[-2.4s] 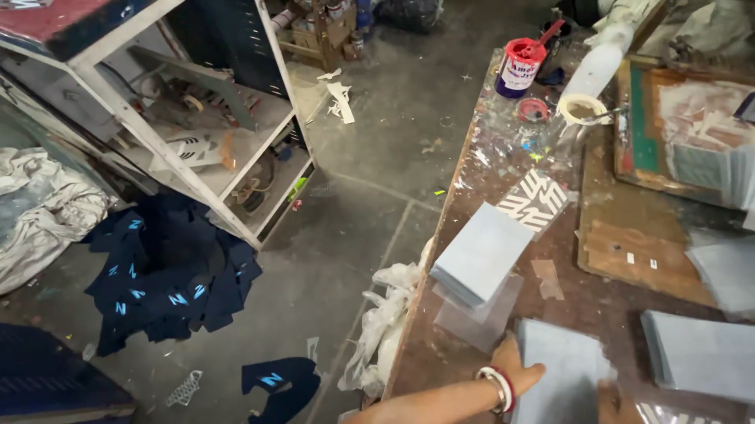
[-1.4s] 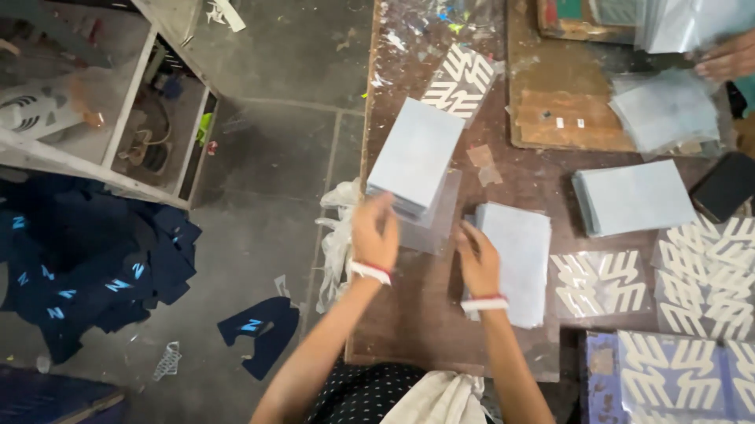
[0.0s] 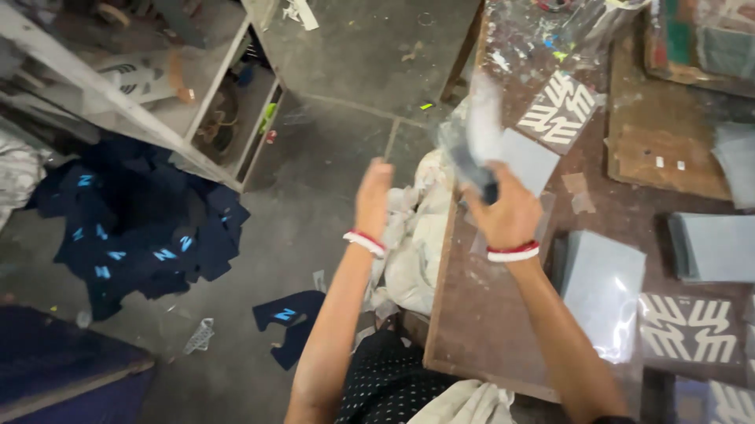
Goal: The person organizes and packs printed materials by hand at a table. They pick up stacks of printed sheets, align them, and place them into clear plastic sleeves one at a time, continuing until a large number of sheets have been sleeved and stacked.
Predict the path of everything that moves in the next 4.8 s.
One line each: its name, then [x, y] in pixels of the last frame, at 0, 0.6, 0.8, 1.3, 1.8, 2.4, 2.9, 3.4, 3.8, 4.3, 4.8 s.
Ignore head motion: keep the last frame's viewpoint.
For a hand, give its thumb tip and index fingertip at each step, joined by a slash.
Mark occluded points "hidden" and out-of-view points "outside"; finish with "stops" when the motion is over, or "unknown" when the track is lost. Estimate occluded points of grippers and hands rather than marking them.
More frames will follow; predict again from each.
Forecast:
thick stack of pale grey plastic sheets: [474, 139] [390, 314] [439, 276] [474, 278] [479, 290] [441, 284] [287, 302] [304, 259] [337, 260] [392, 248] [482, 276]
left hand: [384, 176]/[381, 164] [319, 324]/[317, 300] [389, 313]/[371, 279] [452, 325]/[427, 256] [469, 333]/[443, 272] [412, 297]/[402, 268] [408, 343]/[430, 327] [312, 368]/[316, 353] [341, 362]/[349, 349] [355, 284]/[365, 263] [523, 333]/[498, 285]
right hand: [464, 195]/[488, 173] [383, 333]/[377, 305] [461, 329]/[457, 295] [513, 343]/[519, 306] [507, 358]/[527, 318] [464, 323]/[472, 293] [308, 340]/[299, 316] [303, 278]/[311, 255] [317, 283]/[331, 256] [417, 289]/[418, 271] [517, 340]/[534, 312]

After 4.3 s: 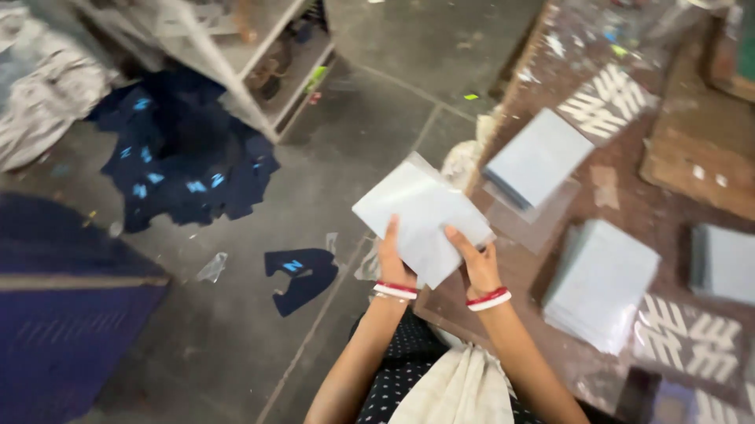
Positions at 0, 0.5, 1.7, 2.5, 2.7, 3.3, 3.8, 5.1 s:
thick stack of pale grey plastic sheets: [422, 219] [548, 266] [555, 279] [546, 264] [541, 264] [540, 269] stops
left hand: [390, 222]/[401, 209] [546, 298]/[529, 251] [580, 297]/[555, 244] [555, 278]/[543, 242] [555, 279]/[546, 245] [557, 284]/[544, 247] stops
right hand: [449, 234]/[453, 221] [537, 309]/[559, 289] [556, 306]/[553, 280] [546, 297]/[559, 277] [544, 301]/[547, 279] [541, 301]/[547, 279] [548, 300]/[548, 281] [548, 302]/[554, 274]

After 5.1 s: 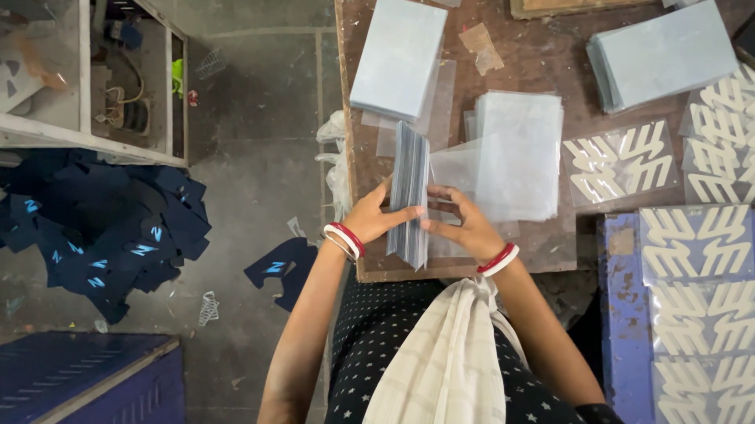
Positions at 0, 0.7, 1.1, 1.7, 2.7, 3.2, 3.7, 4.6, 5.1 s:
right hand: [424, 226]/[428, 190] [429, 231]/[429, 196] [449, 228]/[473, 185] [470, 221]/[492, 184] [431, 218]/[439, 182] [433, 219]/[438, 184] [473, 213]/[488, 175] [461, 215]/[479, 180] [427, 221]/[440, 183]

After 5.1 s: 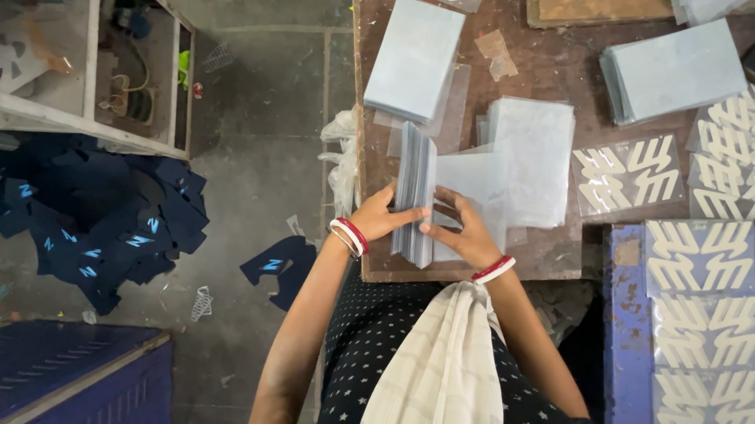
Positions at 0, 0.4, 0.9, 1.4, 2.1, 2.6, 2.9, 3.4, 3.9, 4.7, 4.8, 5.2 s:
thick stack of pale grey plastic sheets: [414, 194] [415, 195] [417, 196] [419, 197] [387, 206] [354, 205] [360, 210] [355, 204] stops
left hand: [425, 214]/[419, 184] [423, 211]/[420, 182] [425, 213]/[421, 182] [422, 212]/[417, 189] [376, 224]/[369, 205] [343, 230]/[340, 212] [344, 228]/[339, 212] [344, 224]/[342, 209] stops
right hand: [427, 228]/[441, 191] [430, 226]/[444, 190] [431, 227]/[442, 190] [447, 224]/[444, 199] [403, 228]/[406, 221] [363, 238]/[365, 227] [480, 232]/[490, 217] [424, 234]/[425, 216] [332, 242]/[380, 196] [365, 231]/[392, 197] [385, 226]/[413, 201] [360, 234]/[401, 201]

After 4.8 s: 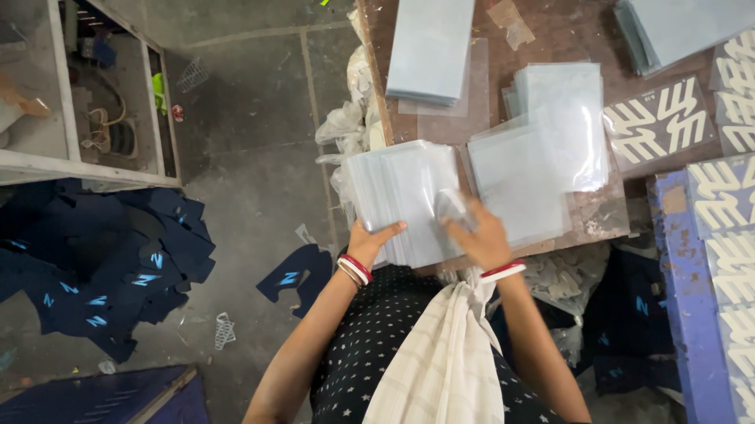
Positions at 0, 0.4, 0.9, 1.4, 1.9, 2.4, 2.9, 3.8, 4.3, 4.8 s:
thin bunch of clear plastic sleeves: [518, 183] [518, 183] [518, 183] [518, 183] [518, 183] [518, 183] [518, 183] [508, 187] [498, 192] [482, 191]
right hand: [450, 221]/[469, 191] [427, 234]/[462, 192] [436, 221]/[444, 196] [421, 232]/[446, 197] [438, 226]/[440, 202] [521, 201]/[539, 179] [436, 231]/[452, 197] [518, 211]/[545, 193] [519, 201]/[540, 202] [495, 207]/[511, 193]

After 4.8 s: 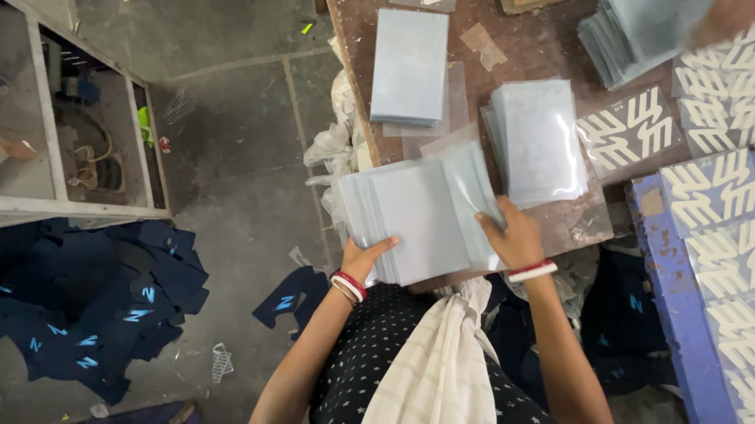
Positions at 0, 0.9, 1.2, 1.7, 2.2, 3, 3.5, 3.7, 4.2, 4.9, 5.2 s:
thick stack of pale grey plastic sheets: [401, 221] [395, 226] [398, 231] [420, 211] [431, 199] stops
thin bunch of clear plastic sleeves: [466, 203] [552, 147] stops
left hand: [394, 241]/[380, 228] [392, 243]/[376, 230] [392, 249]/[382, 234] [414, 225]/[414, 212] [433, 214]/[424, 208] [438, 212]/[421, 200] [438, 222]/[420, 201] stops
right hand: [479, 217]/[493, 203] [570, 164]/[600, 154] [435, 236]/[446, 234] [438, 210]/[455, 176] [474, 211]/[469, 183] [488, 202]/[487, 185] [485, 204]/[493, 186] [476, 211]/[480, 192] [540, 187]/[542, 169] [586, 163]/[590, 147] [477, 205]/[485, 193]

